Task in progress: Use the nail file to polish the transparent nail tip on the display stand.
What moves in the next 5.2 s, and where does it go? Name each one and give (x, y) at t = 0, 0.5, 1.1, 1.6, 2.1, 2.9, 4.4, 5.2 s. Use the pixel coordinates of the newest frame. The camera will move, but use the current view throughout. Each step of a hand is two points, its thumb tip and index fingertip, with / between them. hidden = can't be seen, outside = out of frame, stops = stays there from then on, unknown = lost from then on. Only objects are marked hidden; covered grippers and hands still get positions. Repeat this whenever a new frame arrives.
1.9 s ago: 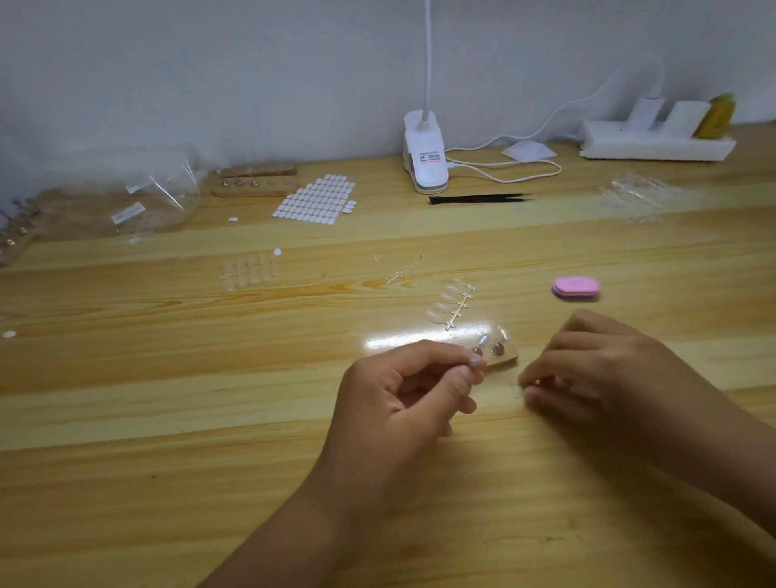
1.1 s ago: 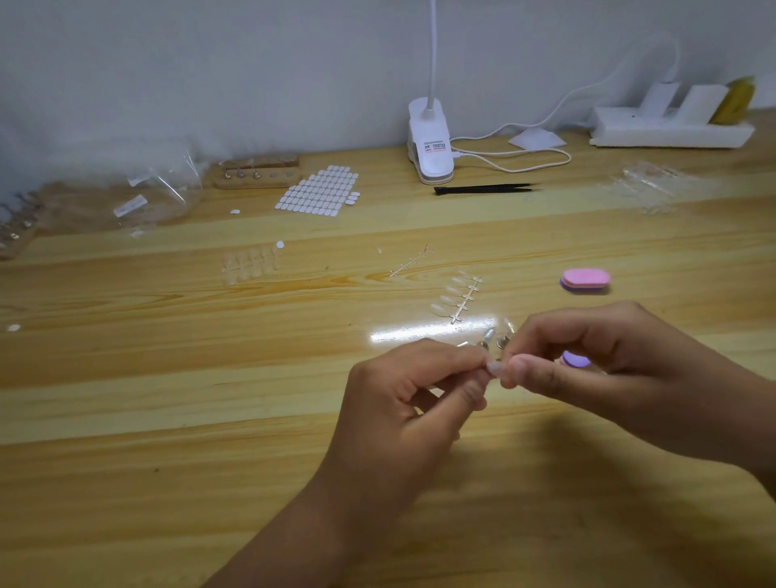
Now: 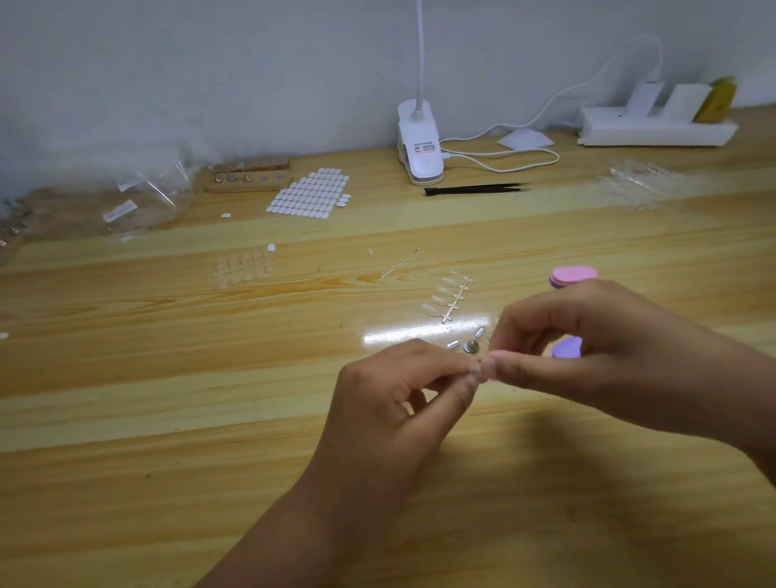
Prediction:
purple and pink nail buffer: (567, 348) (567, 348) (567, 348) (570, 353) (474, 314) (471, 324) (492, 312) (470, 334)
small metal nail holder peg: (474, 371) (468, 356) (468, 358) (470, 366) (451, 349) (456, 360) (462, 351) hidden
transparent nail tip: (481, 366) (465, 333) (467, 336) (472, 347) (447, 330) hidden (459, 332) hidden
left hand: (478, 374)/(491, 375) (482, 385)/(475, 346) (483, 380)/(469, 317) (491, 390)/(475, 344) (469, 369)/(454, 327) (474, 380)/(461, 339) (477, 368)/(465, 331) (451, 334)/(474, 310)
right hand: (478, 373)/(495, 385) (481, 340)/(470, 327) (474, 350)/(479, 332) (591, 346)/(565, 339) (494, 322)/(479, 294) (492, 330)/(479, 295) (514, 317)/(501, 285) (488, 335)/(496, 308)

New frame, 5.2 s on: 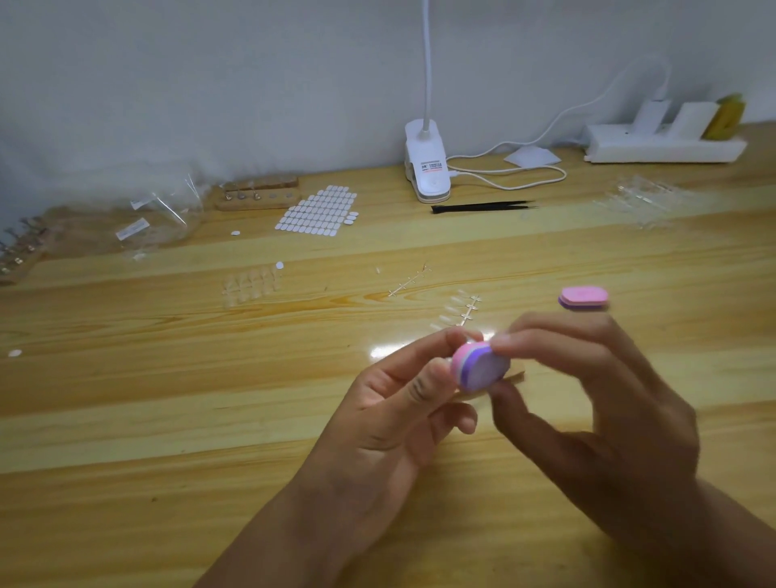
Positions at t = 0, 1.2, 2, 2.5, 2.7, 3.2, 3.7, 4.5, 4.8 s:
purple and pink nail buffer: (480, 365) (505, 350) (494, 356) (480, 378) (510, 332) (482, 387) (508, 329) (497, 338) (502, 333)
small metal nail holder peg: hidden (461, 355) (462, 367) (459, 368) (458, 368) (458, 375) (423, 360) (438, 384) (440, 388)
transparent nail tip: hidden (474, 346) (467, 364) (461, 362) (459, 361) (463, 369) (430, 353) (440, 375) (440, 377)
left hand: (461, 365)/(484, 337) (464, 371)/(488, 345) (472, 379)/(488, 375) (478, 379)/(493, 383) (462, 376)/(485, 376) (460, 376)/(484, 408) (426, 360)/(434, 356) (452, 383)/(453, 382) (460, 387)/(458, 362)
right hand: (498, 363)/(506, 337) (512, 348)/(521, 324) (517, 346)/(502, 324) (511, 360)/(495, 340) (531, 332)/(523, 307) (506, 369)/(492, 348) (526, 337)/(507, 316) (520, 347)/(507, 320) (520, 345)/(503, 308)

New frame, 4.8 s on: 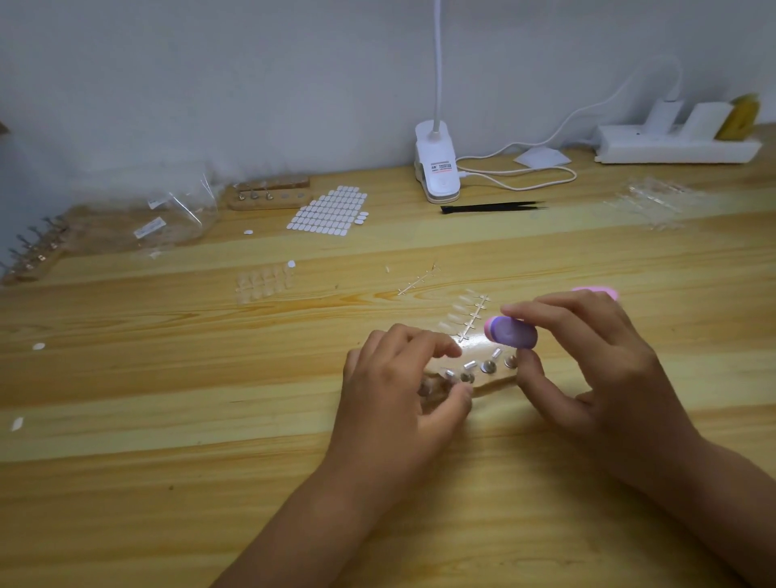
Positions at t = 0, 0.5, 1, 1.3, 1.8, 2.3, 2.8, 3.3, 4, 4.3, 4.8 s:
purple and pink nail buffer: (510, 331) (530, 326) (517, 341) (503, 348) (509, 346) (491, 370) (521, 333) (506, 385) (505, 376) (511, 370) (502, 388)
metal holder peg with clear nail tip: (468, 372) (479, 374) (479, 359) (481, 359) (486, 364) (468, 361) (468, 356) (480, 364) (483, 370) stops
left hand: (469, 384)/(467, 359) (482, 376)/(479, 362) (485, 381)/(482, 335) (498, 381)/(495, 362) (498, 385)/(488, 360) (478, 368)/(483, 369) (461, 359)/(481, 372) (471, 364)/(492, 376) (476, 370)/(503, 386) stops
right hand: (528, 344)/(512, 306) (548, 341)/(525, 311) (525, 362)/(521, 303) (520, 341)/(509, 311) (521, 344)/(516, 312) (517, 360)/(500, 328) (536, 336)/(527, 299) (542, 360)/(508, 350) (531, 346)/(506, 335) (538, 346)/(515, 328) (531, 365)/(516, 347)

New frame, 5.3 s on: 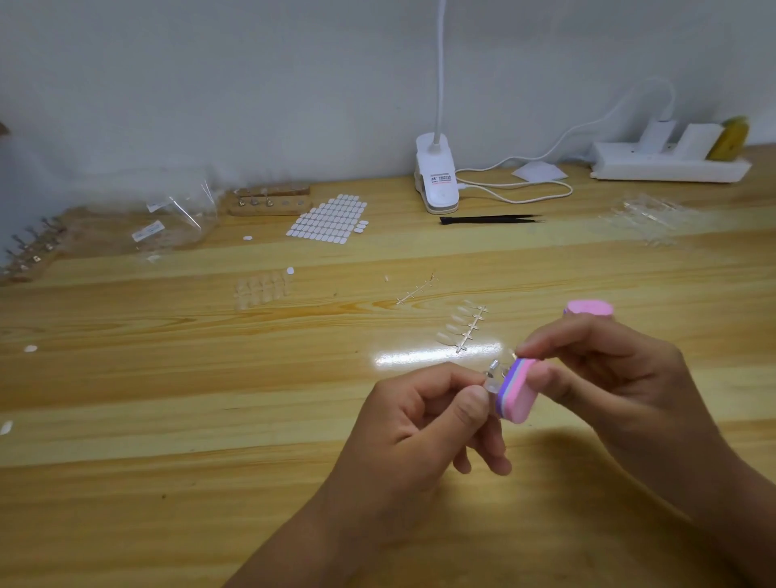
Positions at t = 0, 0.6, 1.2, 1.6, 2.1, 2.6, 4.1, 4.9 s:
purple and pink nail buffer: (519, 389) (522, 393) (522, 399) (504, 423) (516, 408) (524, 390) (525, 387) (516, 397)
left hand: (480, 384)/(505, 404) (487, 388)/(506, 410) (493, 396)/(512, 424) (492, 395)/(513, 414) (506, 407)/(516, 413) (504, 403)/(513, 414) (492, 387)/(501, 439) (493, 385)/(498, 442)
right hand: (539, 369)/(529, 355) (550, 368)/(532, 358) (533, 364)/(521, 356) (524, 382)/(515, 371) (527, 369)/(526, 381) (542, 357)/(538, 372) (553, 355)/(533, 356) (543, 364)/(533, 361)

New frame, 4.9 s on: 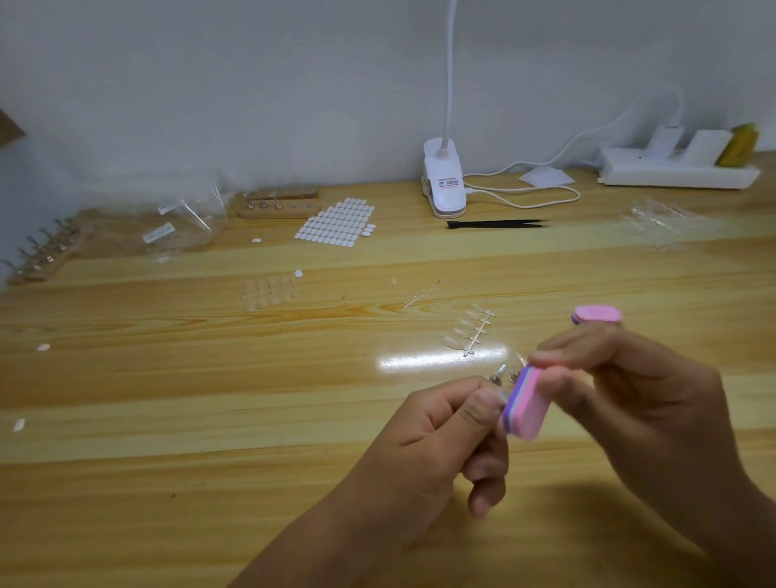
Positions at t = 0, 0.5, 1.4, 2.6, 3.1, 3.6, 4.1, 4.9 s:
purple and pink nail buffer: (526, 401) (515, 419) (517, 412) (528, 397) (564, 349) (535, 403) (528, 416) (518, 425)
left hand: (503, 389)/(508, 446) (500, 392)/(509, 452) (500, 391)/(504, 452) (501, 388)/(504, 448) (491, 403)/(514, 436) (505, 406)/(536, 422) (501, 402)/(522, 436) (499, 421)/(515, 463)
right hand: (554, 369)/(543, 366) (548, 379)/(538, 379) (539, 374)/(535, 377) (549, 365)/(543, 372) (631, 325)/(586, 316) (560, 363)/(548, 377) (554, 371)/(541, 377) (543, 374)/(517, 376)

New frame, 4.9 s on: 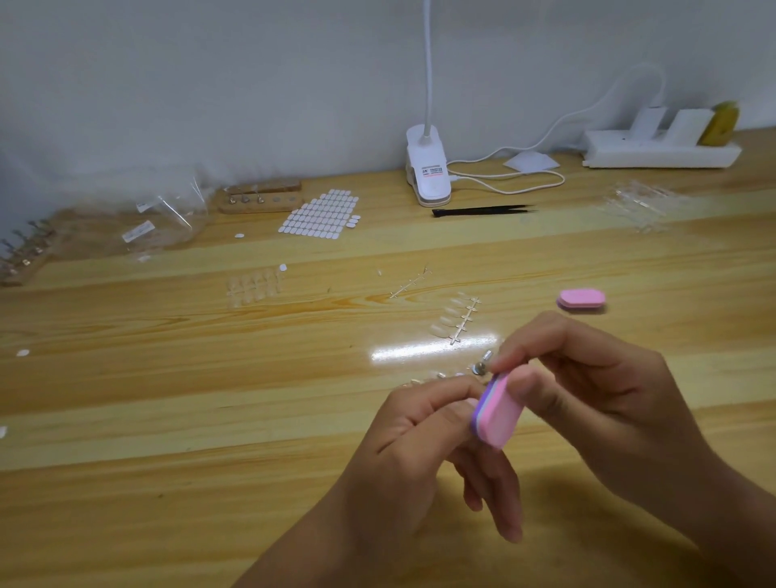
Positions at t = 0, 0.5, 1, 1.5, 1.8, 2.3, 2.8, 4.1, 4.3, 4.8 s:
purple and pink nail buffer: (498, 410) (552, 319) (542, 408) (535, 393) (527, 392) (524, 386) (526, 378) (482, 385) (484, 381) (492, 370)
metal holder peg with clear nail tip: (487, 384) (484, 385) (489, 381) (494, 384) (499, 385) (493, 391) (491, 383) (480, 408) (477, 406) (469, 391)
left hand: (481, 407)/(498, 447) (476, 391)/(486, 430) (489, 380)/(512, 413) (510, 417)/(494, 351) (510, 412)/(504, 354) (495, 413)/(498, 365) (499, 407)/(498, 359) (492, 418)/(492, 382) (488, 418)/(491, 381) (477, 409)/(480, 378)
right hand: (521, 358)/(498, 361) (580, 295)/(560, 296) (507, 391)/(503, 391) (506, 375)/(497, 370) (507, 373)/(503, 375) (502, 376)/(495, 366) (514, 367)/(517, 355) (505, 395)/(476, 362) (501, 388)/(475, 362) (506, 382)/(481, 353)

